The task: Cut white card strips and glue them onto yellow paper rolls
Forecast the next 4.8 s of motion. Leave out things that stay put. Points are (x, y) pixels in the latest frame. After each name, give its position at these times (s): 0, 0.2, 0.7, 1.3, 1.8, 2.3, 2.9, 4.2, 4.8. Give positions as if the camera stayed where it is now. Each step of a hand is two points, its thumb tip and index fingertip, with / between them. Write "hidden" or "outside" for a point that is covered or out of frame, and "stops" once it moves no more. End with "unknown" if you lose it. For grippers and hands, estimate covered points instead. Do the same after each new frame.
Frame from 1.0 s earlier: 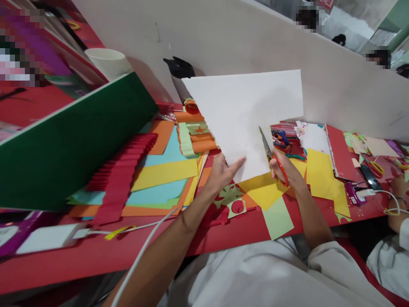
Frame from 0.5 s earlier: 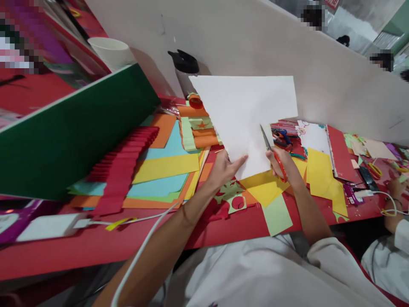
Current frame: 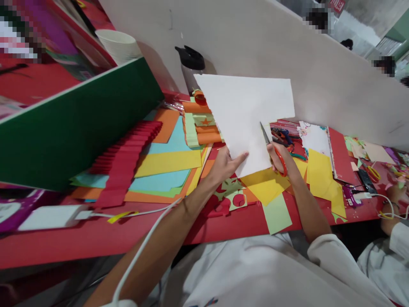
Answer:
large white card sheet: (244, 114) (247, 110) (246, 102) (256, 125) (255, 125) (255, 126) (253, 127) hidden (245, 112)
red and yellow scissors: (273, 151) (276, 148) (305, 164) (297, 152) (295, 153) (293, 154) (292, 157) (268, 161) (266, 161)
left hand: (250, 153)/(247, 147) (249, 150)/(245, 145) (239, 144)/(230, 131) (237, 152)/(234, 136) (236, 154)/(232, 138) (235, 155)/(231, 139) (232, 155)/(228, 139) unknown
right hand: (264, 143)/(269, 155) (271, 141)/(270, 157) (317, 170)/(297, 177) (283, 159)/(297, 163) (283, 160)/(296, 161) (282, 162)/(295, 162) (281, 165)/(291, 153) (256, 161)/(260, 157) (254, 171)/(258, 156)

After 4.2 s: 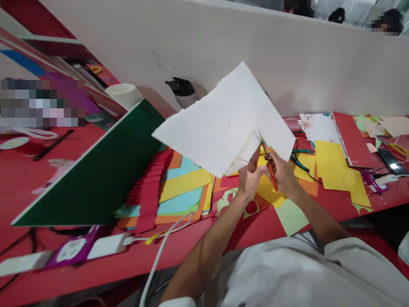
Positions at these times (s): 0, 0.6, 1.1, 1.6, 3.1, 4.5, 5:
large white card sheet: hidden (237, 120) (241, 121) (239, 119) (244, 119) (259, 123) (259, 123)
red and yellow scissors: (269, 164) (264, 165) (266, 169) (262, 167) (263, 164) (292, 185) (292, 185)
right hand: (258, 166)/(263, 161) (257, 176)/(260, 160) (265, 176)/(260, 155) (263, 178)/(259, 155) (260, 165)/(260, 151) (286, 143)/(287, 135) (292, 135)/(293, 137)

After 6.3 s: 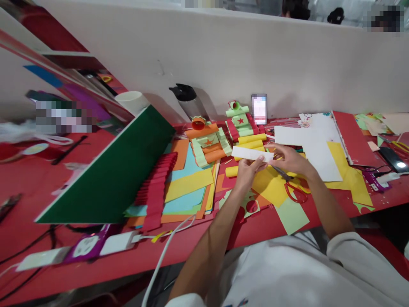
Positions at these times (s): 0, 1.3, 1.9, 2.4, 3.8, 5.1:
white card strip: (253, 155) (268, 152) (273, 164) (273, 159) (264, 161) hidden
yellow paper roll: (240, 171) (240, 171) (249, 168) (252, 168) (248, 164) (254, 156)
left hand: (265, 156)/(262, 155) (255, 167)/(253, 155) (249, 174)/(250, 163) (254, 173)/(256, 162) (249, 167)/(255, 161) (241, 161)/(245, 150)
right hand: (271, 161)/(264, 148) (268, 153)/(270, 154) (277, 165)/(273, 163) (276, 162)/(270, 156) (263, 161)/(263, 159) (273, 154)/(273, 153)

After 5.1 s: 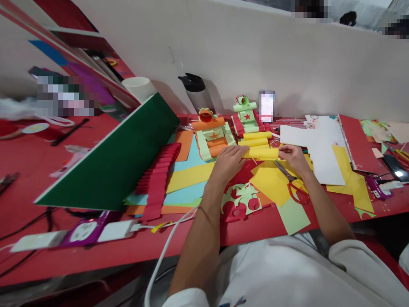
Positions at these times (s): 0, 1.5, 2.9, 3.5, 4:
large white card sheet: (318, 145) (318, 145) (327, 141) (329, 143) (330, 143)
white card strip: hidden (270, 141) hidden (260, 162) (261, 162)
yellow paper roll: (261, 153) (230, 163) stops
left hand: (245, 157)/(250, 147) (260, 156)/(259, 150) unknown
right hand: (278, 153)/(277, 152) (287, 146)/(289, 145) (315, 148)/(311, 139) (303, 141)/(303, 136) (293, 140)/(295, 136)

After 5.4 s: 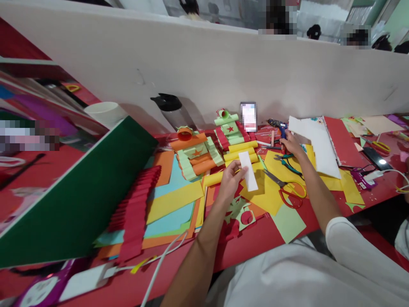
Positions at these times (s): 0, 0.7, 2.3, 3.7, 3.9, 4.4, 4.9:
large white card sheet: (318, 142) (308, 144) stops
blue glue gun: (280, 129) (266, 136) (296, 108) (271, 148) (271, 148) (270, 150) (267, 151)
right hand: (281, 140)/(279, 134) (266, 147)/(265, 139) (299, 116)/(301, 110) (276, 149)/(280, 158) (278, 148)/(279, 155) (275, 149)/(277, 158) (272, 151)/(277, 161)

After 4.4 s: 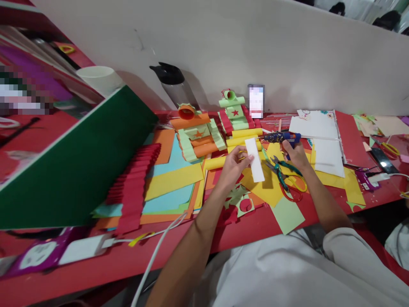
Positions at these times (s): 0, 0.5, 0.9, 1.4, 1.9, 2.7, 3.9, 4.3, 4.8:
blue glue gun: (284, 138) (281, 139) (281, 139) (281, 141) (280, 145) (280, 146) (279, 149) (279, 150) (277, 154)
left hand: (256, 158)/(248, 153) (256, 157)/(248, 153) (257, 158)/(248, 153) (256, 157)/(248, 152) (253, 156)/(246, 152) (252, 156)/(245, 152) (252, 156)/(245, 151) (250, 154)/(243, 151) (247, 154)/(241, 149)
right hand: (282, 140)/(282, 150) (279, 141)/(281, 152) (278, 141)/(285, 154) (278, 143)/(286, 153) (278, 147)/(284, 154) (278, 149)/(281, 154) (278, 152)/(284, 157) (278, 153)/(284, 158) (277, 157)/(282, 161)

